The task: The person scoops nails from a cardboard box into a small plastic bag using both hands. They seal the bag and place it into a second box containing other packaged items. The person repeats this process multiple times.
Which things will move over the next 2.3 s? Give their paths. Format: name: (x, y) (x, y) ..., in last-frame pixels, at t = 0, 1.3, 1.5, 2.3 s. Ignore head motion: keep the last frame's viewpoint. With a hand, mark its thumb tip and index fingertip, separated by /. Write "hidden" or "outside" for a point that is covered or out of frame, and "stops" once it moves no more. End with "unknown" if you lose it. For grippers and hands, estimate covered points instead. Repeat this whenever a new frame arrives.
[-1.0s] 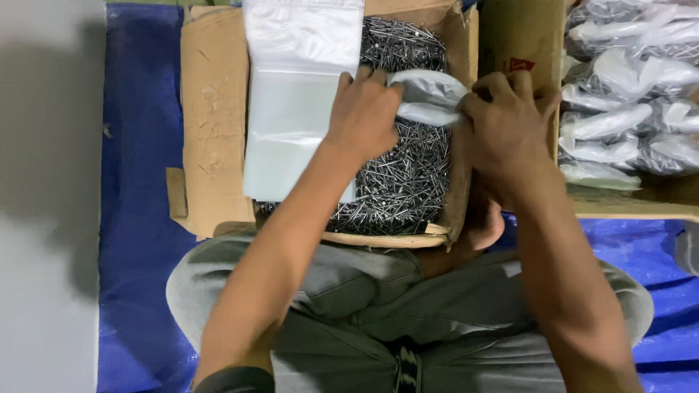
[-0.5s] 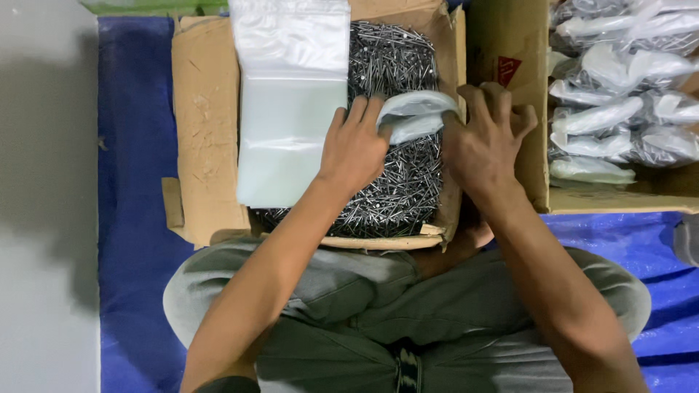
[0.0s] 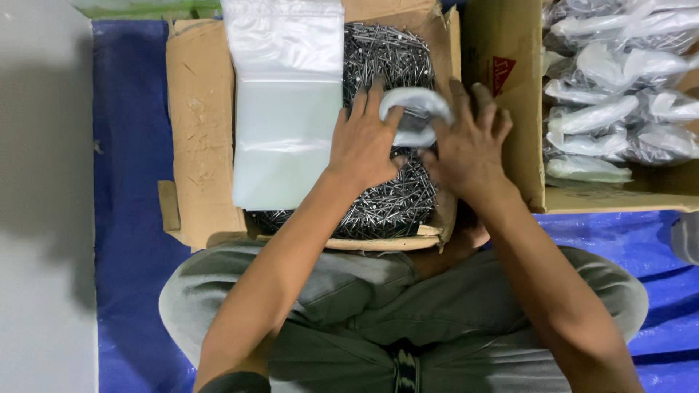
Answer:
left hand: (401, 161)/(397, 111) (426, 168)/(425, 160) (423, 168)/(419, 165) (407, 173)/(403, 180)
right hand: (424, 154)/(430, 123) (463, 163)/(461, 151) (461, 164)/(461, 154) (447, 166)/(444, 159)

